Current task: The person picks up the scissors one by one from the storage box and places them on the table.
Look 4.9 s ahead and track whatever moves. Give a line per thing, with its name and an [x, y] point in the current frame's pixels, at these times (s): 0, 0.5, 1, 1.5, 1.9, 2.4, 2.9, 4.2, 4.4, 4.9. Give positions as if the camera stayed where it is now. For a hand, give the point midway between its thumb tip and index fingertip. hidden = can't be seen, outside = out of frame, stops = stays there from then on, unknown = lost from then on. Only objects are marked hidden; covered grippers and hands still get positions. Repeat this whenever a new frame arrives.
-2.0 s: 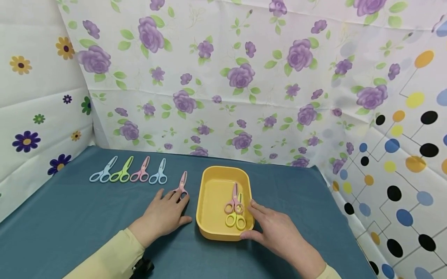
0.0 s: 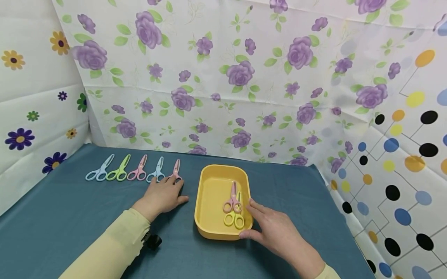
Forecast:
left hand: [184, 189] [184, 190] [184, 189] [184, 190] [183, 187] [188, 178] [204, 188] [232, 218] stops

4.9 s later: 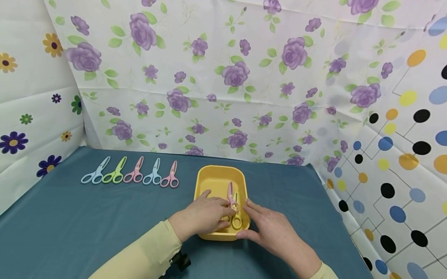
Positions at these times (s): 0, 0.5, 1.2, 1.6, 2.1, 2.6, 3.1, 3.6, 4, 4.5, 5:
pink and purple scissors: [231, 199] [230, 199] [226, 198] [222, 199] [224, 197] [224, 197] [224, 197] [224, 198] [224, 197] [225, 197] [226, 192]
left hand: [230, 219] [229, 216] [227, 216] [219, 213] [220, 203] [219, 205] [217, 204] [217, 205] [217, 206] [219, 204] [220, 201]

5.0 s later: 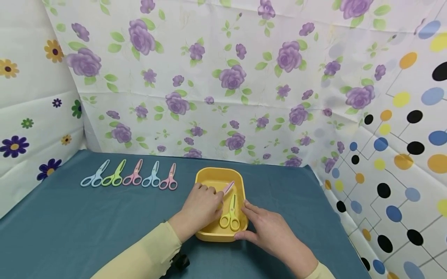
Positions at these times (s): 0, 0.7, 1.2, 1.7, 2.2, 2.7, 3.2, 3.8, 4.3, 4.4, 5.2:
pink and purple scissors: [223, 193] [213, 187] [198, 183] [182, 186] [164, 190] [151, 201] [146, 207] [144, 209] [144, 210] [144, 210] [131, 210]
left hand: [218, 202] [210, 198] [196, 195] [181, 196] [163, 201] [151, 210] [146, 216] [149, 225] [150, 227] [149, 227] [136, 227]

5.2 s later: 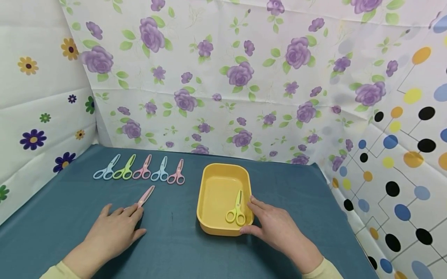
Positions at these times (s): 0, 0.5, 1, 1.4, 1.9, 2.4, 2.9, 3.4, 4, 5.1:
pink and purple scissors: [140, 202] [126, 201] [110, 200] [100, 200] [93, 199] [91, 198] [92, 198] [92, 198] [96, 195] [96, 195]
left hand: [145, 220] [132, 217] [118, 215] [110, 215] [104, 213] [102, 213] [102, 213] [103, 211] [125, 196] [180, 184]

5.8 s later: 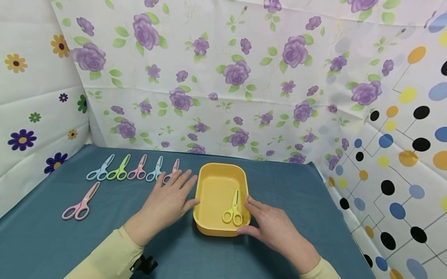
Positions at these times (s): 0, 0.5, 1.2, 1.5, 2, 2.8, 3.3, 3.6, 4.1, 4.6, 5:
yellow scissors: [234, 208] [234, 208] [234, 208] [234, 208] [235, 208] [229, 205] [225, 203] stops
left hand: [196, 188] [212, 192] [225, 204] [229, 209] [228, 217] [223, 214] [222, 212] [221, 211] stops

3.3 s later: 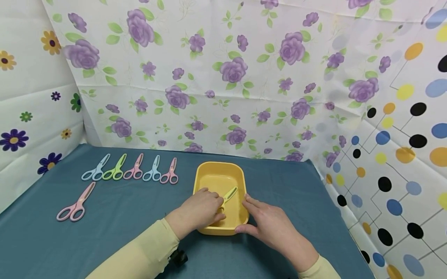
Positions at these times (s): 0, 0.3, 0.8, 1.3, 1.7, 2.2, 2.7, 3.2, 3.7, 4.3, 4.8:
yellow scissors: [223, 202] [223, 202] [223, 202] [224, 202] [222, 201] [222, 200] [222, 200] [222, 200] [222, 200] [222, 195] [211, 192]
left hand: [220, 211] [219, 210] [218, 209] [219, 209] [216, 208] [217, 207] [218, 207] [218, 208] [219, 206] [218, 202] [208, 200]

